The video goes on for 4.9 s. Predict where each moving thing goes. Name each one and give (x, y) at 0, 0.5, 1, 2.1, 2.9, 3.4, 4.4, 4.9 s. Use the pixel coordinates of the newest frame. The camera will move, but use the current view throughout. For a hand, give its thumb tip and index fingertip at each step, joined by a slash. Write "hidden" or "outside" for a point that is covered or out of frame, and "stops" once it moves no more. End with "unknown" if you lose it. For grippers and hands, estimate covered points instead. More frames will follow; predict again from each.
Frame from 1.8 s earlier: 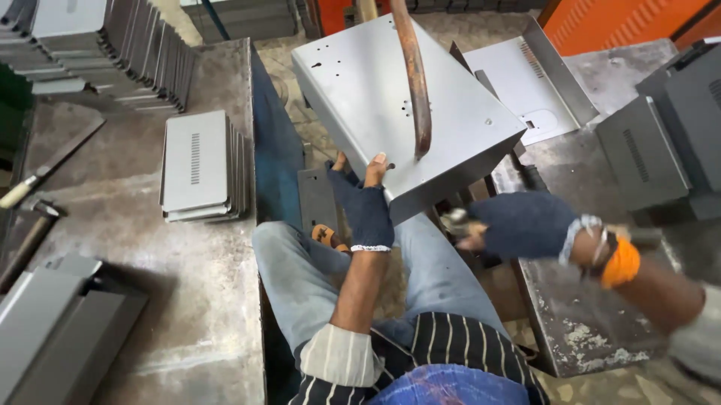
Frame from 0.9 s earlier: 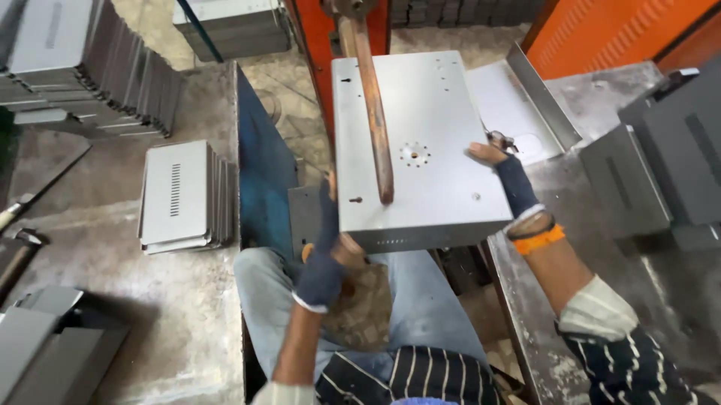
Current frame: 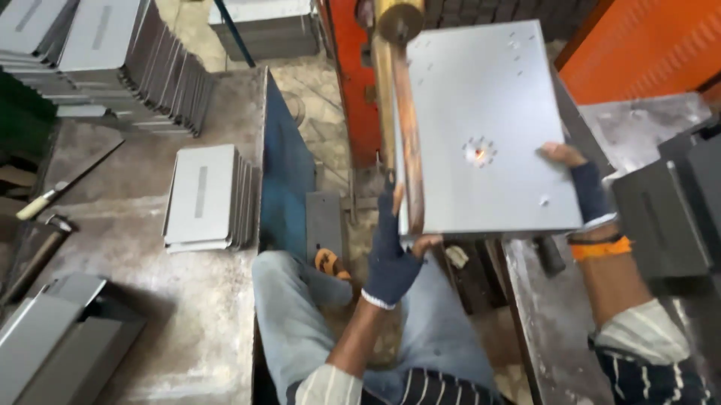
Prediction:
grey sheet-metal enclosure: (482, 133) (426, 122) (399, 122) (435, 192) (519, 159) (523, 165) (502, 138) (500, 130)
left hand: (440, 238)/(398, 188) (375, 227)/(354, 191) (348, 230)/(321, 192) (381, 211)/(335, 194) (407, 226)/(386, 174) (410, 229)/(390, 179) (395, 197)/(375, 157) (360, 187)/(375, 158)
right hand: (540, 146)/(518, 133) (492, 145)/(482, 115) (461, 145)/(446, 128) (470, 208)/(516, 158) (430, 171)/(454, 182) (431, 178)/(452, 187) (423, 160)/(436, 157) (423, 155)/(441, 152)

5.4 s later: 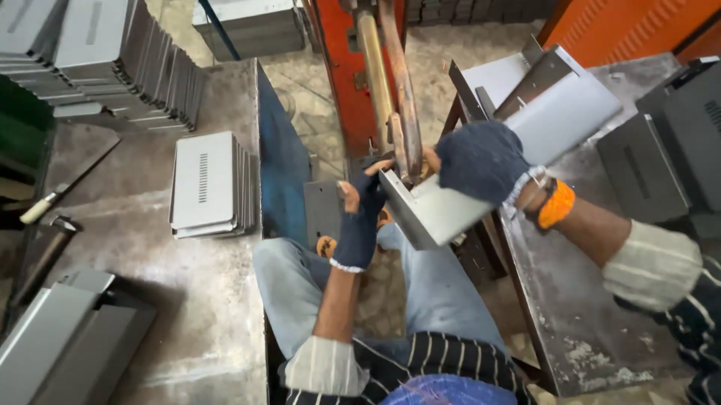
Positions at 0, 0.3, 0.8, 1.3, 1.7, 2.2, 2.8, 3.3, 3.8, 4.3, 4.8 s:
grey sheet-metal enclosure: (513, 146) (413, 247) (393, 243) (306, 188) (301, 164) (304, 162) (309, 161) (309, 162) (321, 142) (327, 137) (323, 151)
left hand: (340, 179)/(387, 164) (312, 227)/(339, 214) (317, 220)/(320, 246) (387, 166)/(365, 181) (371, 141)/(353, 150) (373, 140)/(358, 147) (378, 145)/(364, 148) (379, 153)/(366, 151) (388, 129)/(375, 127) (391, 126)/(383, 125) (388, 144)/(374, 148)
right hand: (437, 177)/(450, 174) (464, 186)/(489, 210) (495, 223)/(492, 209) (438, 204)/(439, 164) (407, 198)/(421, 142) (408, 192)/(423, 141) (413, 190)/(422, 151) (411, 195)/(422, 152) (436, 148)/(432, 122) (439, 149)/(436, 128) (429, 173)/(431, 142)

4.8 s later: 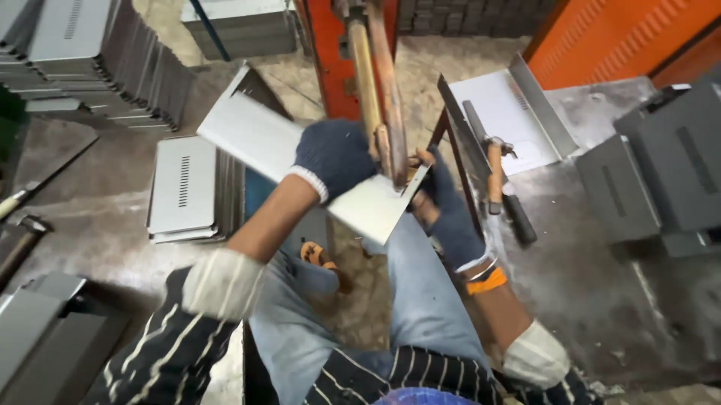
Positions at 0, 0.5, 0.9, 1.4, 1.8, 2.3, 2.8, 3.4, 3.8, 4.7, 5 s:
grey sheet-metal enclosure: (306, 155) (318, 239) (464, 330) (641, 353) (629, 305) (628, 318) stops
flat file with black handle: (500, 178) (500, 178) (500, 178) (500, 178) (500, 178) (508, 163) (502, 161) (384, 204) (396, 221) (394, 218) (389, 197)
left hand: (372, 154)/(358, 157) (404, 219)/(386, 230) (621, 333)/(558, 346) (603, 308)/(583, 312) (523, 274)/(512, 276) (485, 249)/(476, 257) (428, 234)/(427, 242) (352, 119)/(365, 113) (375, 132)/(391, 126) (368, 129)/(385, 131) (364, 107)/(384, 106)
right hand: (413, 186)/(417, 153) (473, 257)/(453, 194) (665, 290)/(641, 344) (605, 344)/(637, 350) (556, 282)/(572, 280) (509, 209)/(534, 198) (498, 209)/(489, 216) (409, 272)/(393, 266) (397, 250)/(382, 255) (393, 242)/(380, 251) (392, 224)/(377, 232)

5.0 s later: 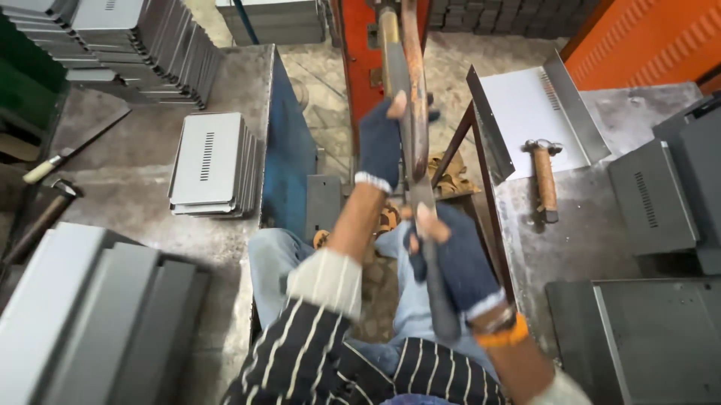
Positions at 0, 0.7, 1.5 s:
flat file with black handle: (419, 186) (451, 177) (516, 156)
left hand: (400, 93)/(420, 93) (390, 90)/(406, 87) (405, 203)/(409, 203)
right hand: (424, 211)/(406, 219) (448, 190)/(429, 196) (507, 150)/(509, 139)

